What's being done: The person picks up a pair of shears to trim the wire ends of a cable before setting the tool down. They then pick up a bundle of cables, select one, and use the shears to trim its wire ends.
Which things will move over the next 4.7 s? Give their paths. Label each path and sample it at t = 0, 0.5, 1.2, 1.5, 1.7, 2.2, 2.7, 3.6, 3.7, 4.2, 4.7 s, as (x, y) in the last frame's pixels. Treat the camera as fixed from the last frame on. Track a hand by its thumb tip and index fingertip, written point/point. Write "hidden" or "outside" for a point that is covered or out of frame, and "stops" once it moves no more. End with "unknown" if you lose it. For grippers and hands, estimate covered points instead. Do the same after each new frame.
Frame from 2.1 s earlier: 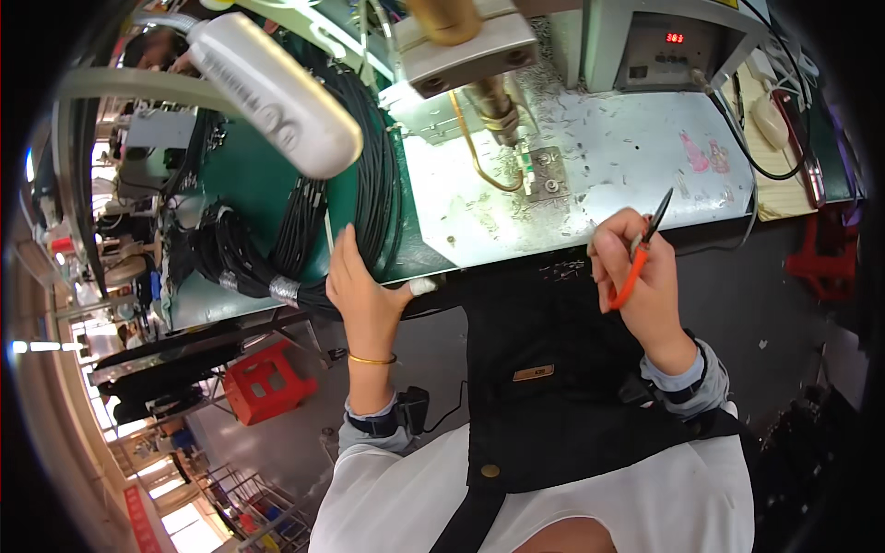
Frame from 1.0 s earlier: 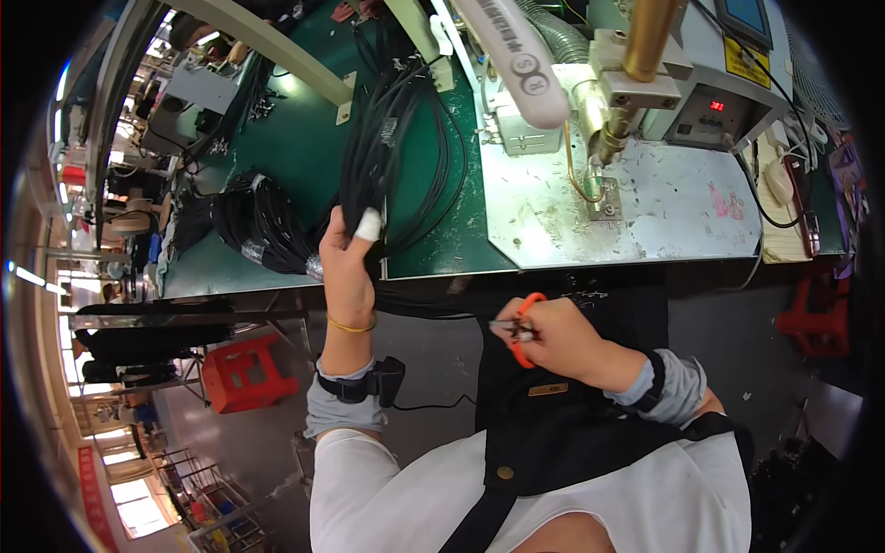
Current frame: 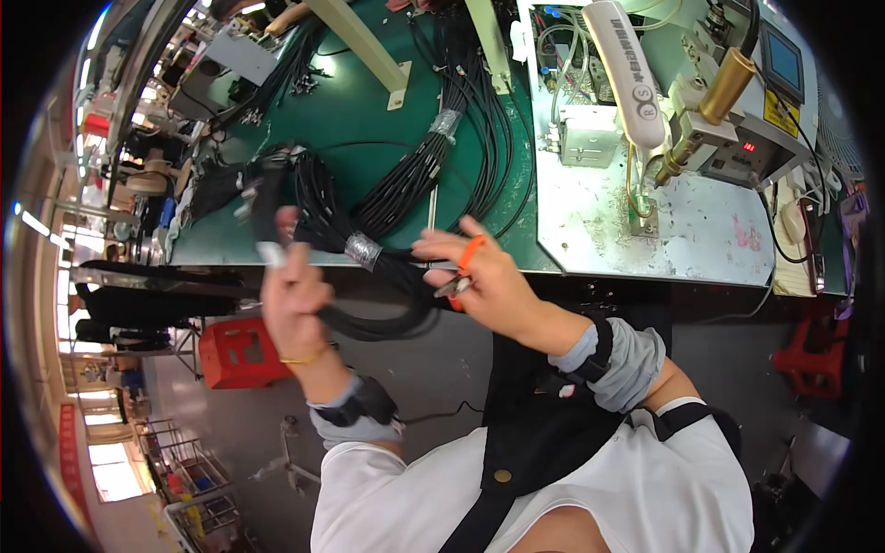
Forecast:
orange-handled shears: (460, 279) (453, 258) (524, 335) (543, 340) (558, 337) (607, 322) (594, 328) (652, 343) (671, 335) (695, 346) (667, 289)
bundle of black cables with metal connectors: (283, 263) (375, 304) (468, 301) (487, 313) (497, 301) (489, 307) (518, 286) (581, 307) (590, 297) (598, 295) (597, 289)
left hand: (276, 252)/(287, 215) (331, 267)/(347, 240) (473, 315)/(465, 276) (482, 317)/(482, 284) (525, 316)/(520, 279) (472, 291)/(462, 264) (557, 290)/(558, 266) (612, 317)/(619, 302) (613, 309)/(618, 293) (626, 300)/(625, 287) (621, 297)/(617, 285)
right hand: (436, 280)/(429, 259) (442, 271)/(438, 245) (493, 339)/(500, 329) (518, 344)/(518, 336) (533, 334)/(523, 321) (567, 315)/(557, 298) (566, 319)/(558, 311) (629, 342)/(631, 280) (624, 338)/(627, 276) (653, 307)/(666, 264) (638, 282)/(635, 272)

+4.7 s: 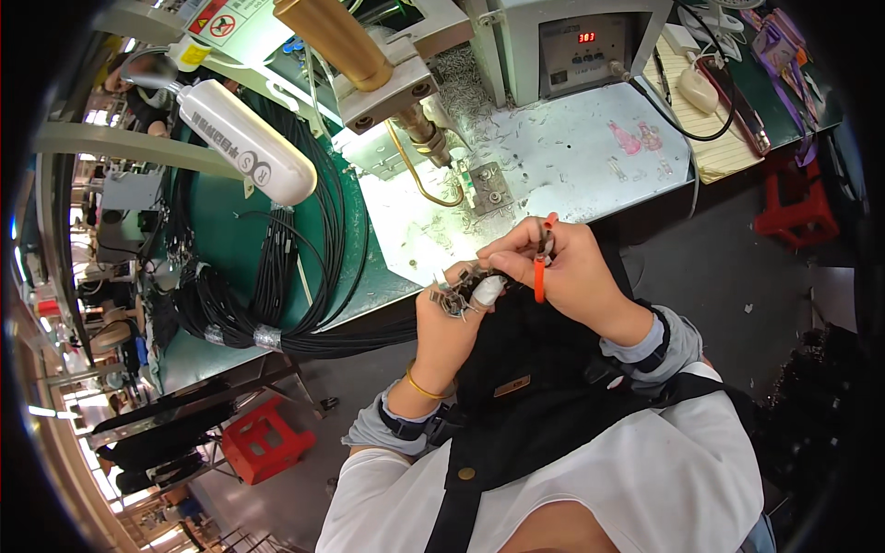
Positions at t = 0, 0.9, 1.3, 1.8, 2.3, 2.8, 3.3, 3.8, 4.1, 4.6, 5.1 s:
orange-handled shears: (542, 256) (516, 243) (514, 289) (506, 277) (507, 297) (529, 284) (517, 288) (490, 165) (489, 169) (498, 178) (528, 238)
bundle of black cables with metal connectors: (459, 293) (438, 306) (430, 289) (428, 285) (428, 304) (417, 296) (419, 261) (416, 206) (423, 213) (412, 210) (443, 289)
left hand: (496, 285)/(490, 272) (482, 284)/(472, 279) (471, 299)/(463, 286) (468, 288)/(461, 278) (468, 281)/(457, 269) (466, 284)/(457, 273) (456, 259)/(453, 250) (437, 195)/(438, 191) (436, 196)/(437, 193) (438, 203)/(441, 198) (495, 299)/(503, 302)
right hand: (499, 266)/(494, 255) (484, 247)/(508, 301) (489, 269)/(510, 283) (479, 281)/(491, 286) (496, 276)/(487, 263) (500, 301)/(519, 283) (495, 298)/(526, 296) (471, 180)/(482, 187) (471, 187)/(479, 188) (475, 190)/(481, 194) (479, 253)/(486, 257)

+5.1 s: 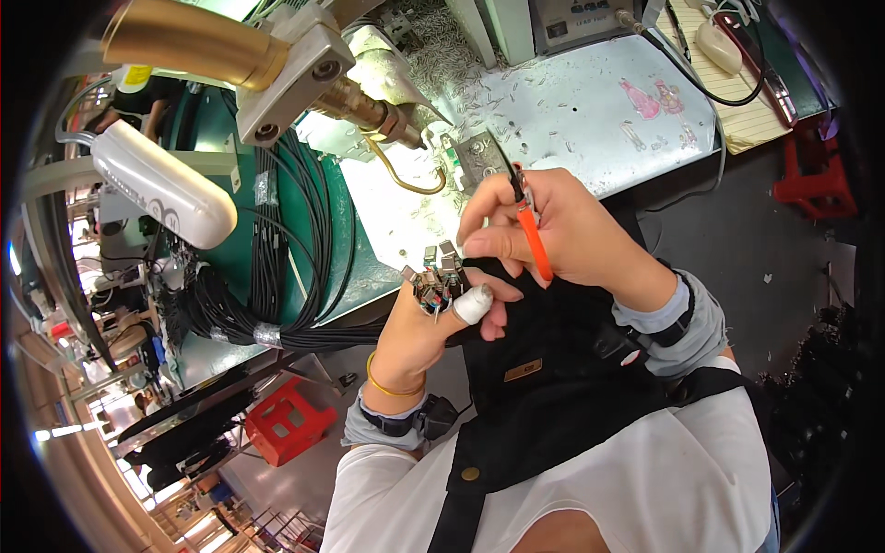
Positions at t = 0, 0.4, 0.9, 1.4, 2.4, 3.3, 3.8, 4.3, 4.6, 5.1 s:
orange-handled shears: (528, 224) (518, 227) (514, 237) (524, 293) (517, 279) (480, 138) (476, 151) (519, 184) (506, 220) (500, 276)
bundle of black cables with metal connectors: (434, 283) (432, 296) (410, 281) (405, 288) (402, 298) (397, 192) (399, 207) (378, 243) (429, 277) (404, 262)
left hand: (494, 294)/(504, 294) (484, 286)/(480, 267) (460, 270)/(451, 258) (467, 287)/(454, 267) (458, 278)/(442, 263) (427, 176)/(429, 167) (428, 181)/(418, 174) (439, 225)/(441, 205) (478, 273)/(481, 256) (454, 259)/(445, 252)
right hand: (470, 245)/(479, 247) (483, 243)/(505, 247) (476, 267)/(491, 276) (489, 271)/(488, 258) (499, 299)/(536, 279) (457, 155)/(478, 168) (461, 165)/(475, 170) (482, 196)/(493, 203) (481, 229)/(498, 228) (472, 248)/(478, 238)

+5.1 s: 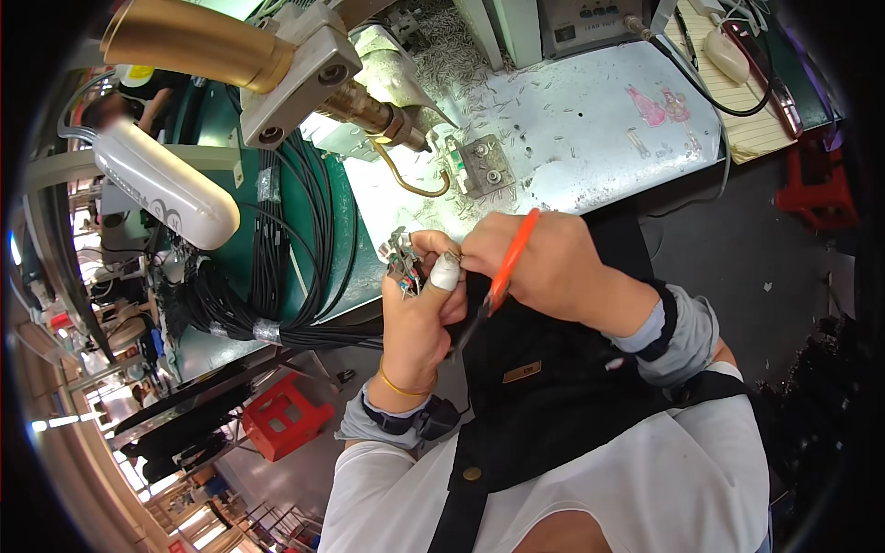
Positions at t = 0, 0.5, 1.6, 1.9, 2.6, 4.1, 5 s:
orange-handled shears: (501, 281) (520, 256) (490, 143) (482, 151) (521, 182) (528, 288) (519, 280)
bundle of black cables with metal connectors: (405, 264) (412, 287) (399, 195) (397, 202) (386, 227) (419, 266) (406, 289)
left hand: (455, 263)/(446, 255) (465, 269)/(450, 255) (432, 177)/(434, 170) (427, 184)/(429, 176) (440, 214)/(445, 207) (469, 267)/(463, 258) (467, 273)/(453, 260)
right hand: (473, 252)/(479, 243) (486, 258)/(487, 251) (469, 160)/(482, 169) (462, 162)/(474, 164) (481, 189)/(490, 196) (494, 255)/(501, 247) (499, 299)/(528, 278)

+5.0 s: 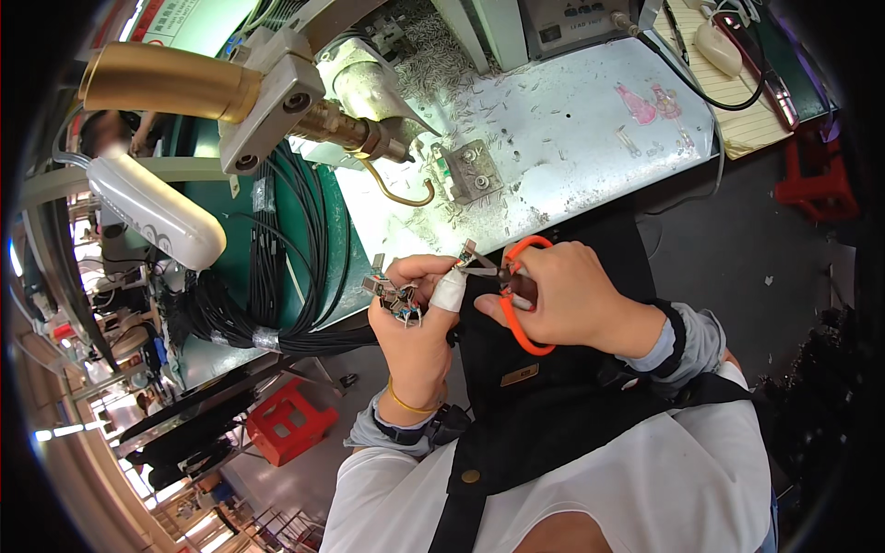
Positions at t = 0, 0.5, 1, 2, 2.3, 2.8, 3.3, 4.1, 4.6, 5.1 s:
orange-handled shears: (512, 283) (522, 214) (470, 153) (499, 240) (530, 270) (502, 243) (521, 298) (522, 270) (519, 285) (505, 286)
bundle of black cables with metal connectors: (398, 296) (379, 211) (386, 207) (454, 288) (431, 304) (455, 322) (405, 275) (419, 310) (396, 296) (395, 275)
left hand: (458, 279)/(443, 266) (424, 199)/(425, 190) (419, 187)/(420, 181) (488, 284)/(491, 275) (473, 291)/(470, 267) (456, 289)/(467, 274) (444, 274)/(445, 262) (467, 283)/(455, 267) (453, 282)/(443, 270) (446, 260)/(440, 249)
right hand: (491, 303)/(521, 281) (480, 228)/(506, 241) (449, 168)/(462, 171) (463, 253)/(474, 250) (482, 251)/(500, 244) (472, 266)/(499, 286) (493, 273)/(473, 253) (483, 266)/(487, 261) (491, 305)/(520, 282) (484, 299)/(512, 291)

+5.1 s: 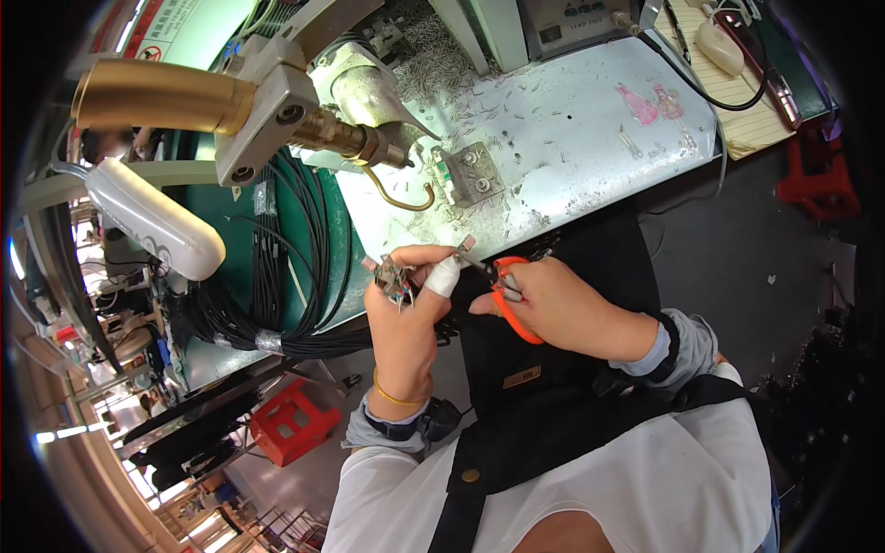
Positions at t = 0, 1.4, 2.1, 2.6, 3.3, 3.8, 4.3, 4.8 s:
orange-handled shears: (506, 289) (489, 174) (567, 274) (534, 267) (529, 315) (532, 271) (519, 292) (513, 285)
bundle of black cables with metal connectors: (396, 279) (377, 224) (411, 297) (478, 321) (414, 295) (443, 316) (406, 314) (397, 275)
left hand: (447, 265)/(440, 253) (419, 212)/(426, 199) (462, 283)/(477, 266) (525, 320)/(530, 317) (466, 293)/(459, 278) (474, 287)/(462, 274) (457, 291)/(443, 275) (444, 256)/(438, 246)
right hand: (485, 302)/(513, 295) (458, 188)/(470, 191) (583, 265)/(566, 249) (496, 294)/(501, 292) (492, 296)/(485, 280) (494, 267)/(493, 262) (496, 306)/(529, 291) (492, 305)/(522, 297)

